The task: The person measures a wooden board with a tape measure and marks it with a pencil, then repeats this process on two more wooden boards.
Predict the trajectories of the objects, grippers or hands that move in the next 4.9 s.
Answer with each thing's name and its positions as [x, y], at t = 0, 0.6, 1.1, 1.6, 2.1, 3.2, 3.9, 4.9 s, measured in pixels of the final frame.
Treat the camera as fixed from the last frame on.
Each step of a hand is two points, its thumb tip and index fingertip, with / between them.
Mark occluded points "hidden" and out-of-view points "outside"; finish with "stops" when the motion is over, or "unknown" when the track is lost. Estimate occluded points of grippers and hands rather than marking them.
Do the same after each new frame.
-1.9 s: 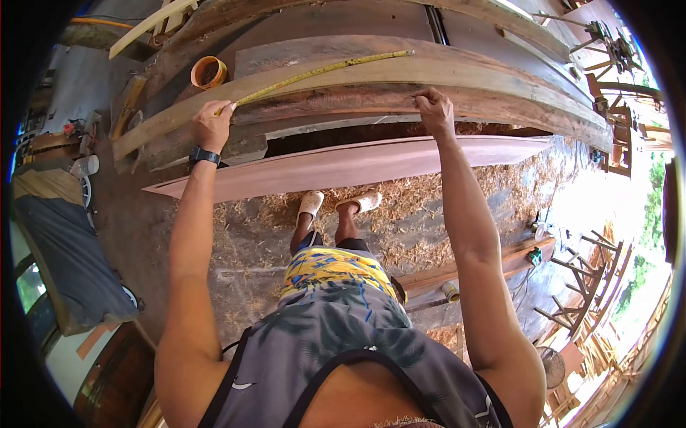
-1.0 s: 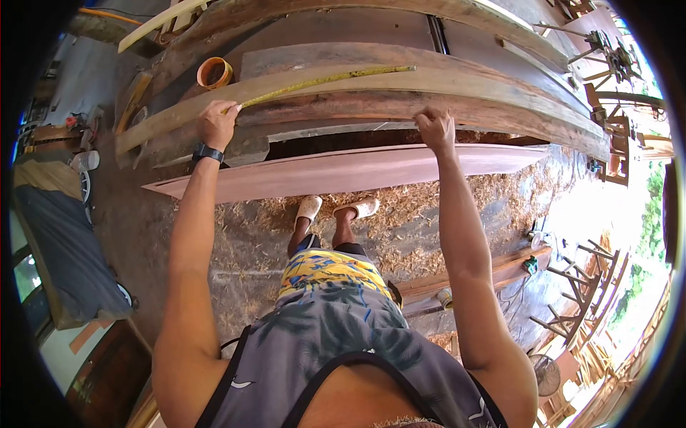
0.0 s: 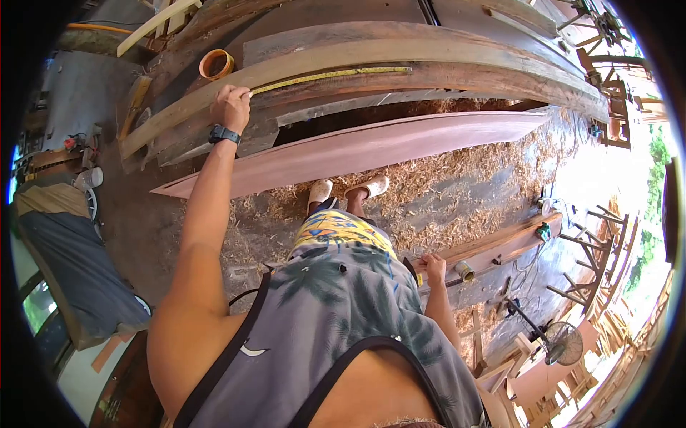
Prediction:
yellow tape measure: [322, 76] [323, 70] [381, 127] [457, 218] [505, 256] [577, 158] [587, 112] [585, 109]
left hand: [247, 93]/[247, 92] [246, 92]/[245, 91] [311, 148]/[310, 148] [391, 212]/[386, 207] [476, 230]/[470, 225] [540, 135]/[535, 133] [565, 101]/[561, 97] [564, 98]/[561, 94]
right hand: [424, 255]/[422, 257] [399, 285]/[394, 287] [413, 264]/[409, 265] [432, 223]/[420, 227] [499, 249]/[492, 249] [587, 163]/[584, 162] [595, 115]/[591, 116] [593, 111]/[592, 116]

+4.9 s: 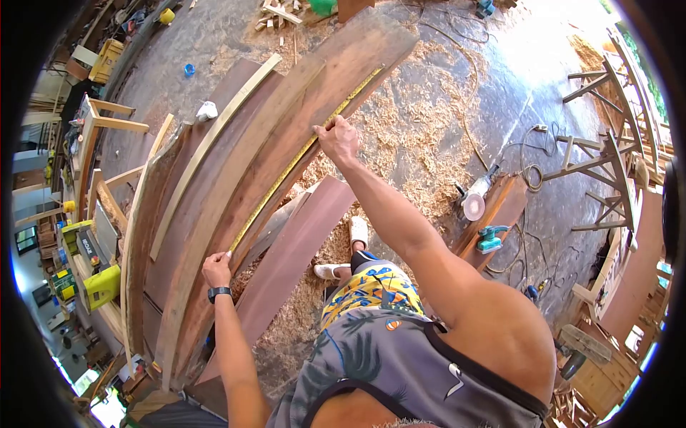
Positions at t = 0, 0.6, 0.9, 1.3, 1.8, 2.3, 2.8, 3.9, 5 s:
yellow tape measure: [300, 154] [297, 158] [297, 159] [291, 165] stops
pencil: hidden hidden hidden hidden [294, 278] [267, 274] [333, 107] [345, 107] [341, 112]
right hand: [316, 128]/[330, 131] [315, 129]/[330, 130] [314, 130]/[330, 130] [318, 129]/[332, 130] [349, 308]/[315, 294] [334, 344]/[265, 324] [332, 98]/[330, 109] [346, 110]/[344, 110] [342, 115]/[339, 114]

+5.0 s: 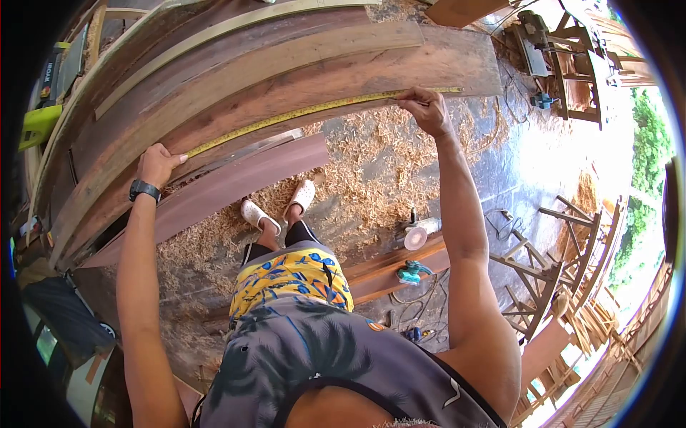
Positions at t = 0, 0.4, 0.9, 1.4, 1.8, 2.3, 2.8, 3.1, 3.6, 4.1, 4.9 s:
yellow tape measure: [311, 109] [309, 109] [277, 101] [239, 136] [229, 140] [221, 143] [226, 142] [236, 139] [297, 113] [331, 107] [325, 101]
pencil: [404, 98] [411, 94] [357, 92] [308, 118] [305, 121] [303, 117] [308, 118] [308, 118] [373, 99] [408, 96] [428, 100]
left hand: [184, 158]/[166, 162] [183, 158]/[166, 163] [156, 170]/[151, 170] [132, 190]/[129, 191] [134, 187]/[128, 188] [136, 188]/[129, 190] [136, 188]/[128, 191] [136, 188]/[130, 191] [164, 168]/[161, 164] [187, 159]/[181, 156] [192, 156]/[185, 154]
right hand: [403, 102]/[400, 99] [411, 94]/[405, 93] [352, 96]/[355, 84] [279, 128]/[290, 108] [277, 125]/[292, 106] [280, 120]/[302, 100] [280, 121]/[303, 101] [280, 124]/[298, 106] [343, 107]/[362, 88] [379, 101]/[397, 85] [405, 108]/[420, 91]

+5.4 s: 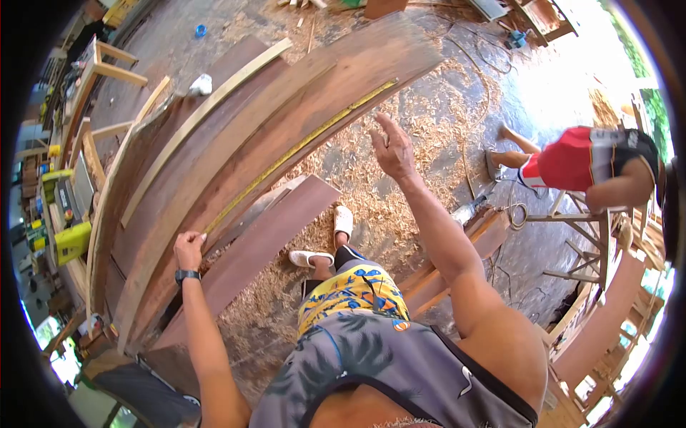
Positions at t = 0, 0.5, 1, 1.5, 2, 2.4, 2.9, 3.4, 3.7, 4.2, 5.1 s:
yellow tape measure: [292, 152] [285, 158] [283, 159] [283, 160] [280, 162] [279, 162] [280, 162] [274, 173] [241, 198] [225, 217] [215, 223]
pencil: [382, 120] [363, 118] [336, 125] [333, 124] [331, 126] [331, 126] [335, 139] [334, 129] [277, 162] [263, 176] [267, 172]
left hand: [202, 236]/[197, 236] [201, 235]/[198, 235] [202, 235]/[197, 235] [201, 235]/[197, 235] [201, 235]/[196, 235] [202, 235]/[197, 236] [202, 235]/[197, 236] [195, 248]/[191, 247] [179, 272]/[175, 271] [175, 277]/[172, 275] [172, 272]/[170, 270]
right hand: [373, 132]/[378, 115] [365, 127]/[363, 110] [338, 124]/[332, 122] [335, 124]/[331, 125] [333, 125]/[329, 126] [334, 127]/[330, 126] [338, 140]/[334, 140] [331, 132]/[327, 121] [277, 182]/[272, 162] [255, 195]/[257, 173] [257, 185]/[265, 163]

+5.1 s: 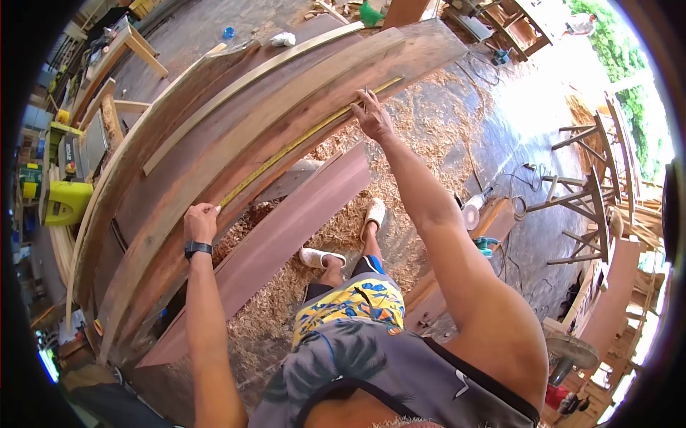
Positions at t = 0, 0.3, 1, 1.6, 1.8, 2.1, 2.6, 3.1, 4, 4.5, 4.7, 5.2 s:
yellow tape measure: [300, 139] [293, 145] [288, 147] [292, 144] [292, 144] [294, 143] [298, 142] [298, 142] [301, 141] [303, 142] stops
pencil: [362, 97] [360, 101] [367, 102] [348, 92] [355, 93] [360, 98] [364, 98] [363, 98] [366, 98] [363, 102] stops
left hand: [216, 207]/[211, 208] [217, 206]/[207, 211] [218, 207]/[200, 210] [217, 208]/[199, 209] [218, 208]/[200, 211] stops
right hand: [354, 106]/[359, 91] [353, 105]/[356, 92] [353, 110]/[360, 85] [351, 86]/[346, 91] [357, 87]/[353, 90] [363, 93]/[357, 98] [366, 95]/[362, 100] [365, 95]/[361, 100] [367, 97]/[362, 101] [367, 103]/[361, 104] stops

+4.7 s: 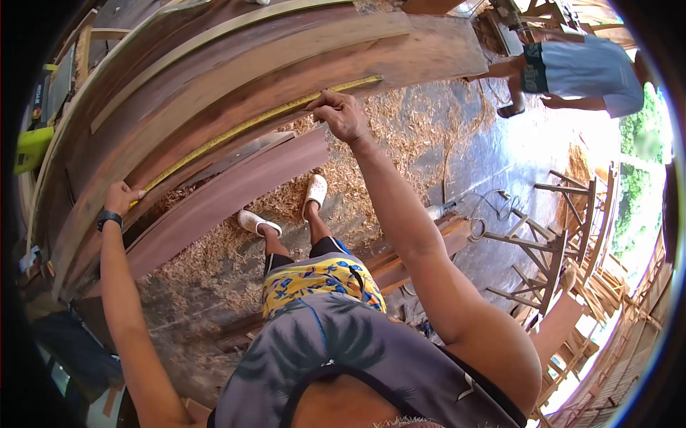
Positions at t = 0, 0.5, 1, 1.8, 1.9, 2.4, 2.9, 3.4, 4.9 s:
pencil: [315, 105] [316, 109] [318, 101] [312, 103] [314, 103] [305, 106] [304, 106] [306, 107] [315, 87]
right hand: [319, 109]/[312, 107] [323, 112]/[314, 110] [319, 101]/[314, 101] [314, 103]/[310, 103] [316, 102]/[311, 103] [309, 104]/[302, 105] [309, 102]/[302, 104] [311, 104]/[304, 107] [329, 85]/[316, 83]

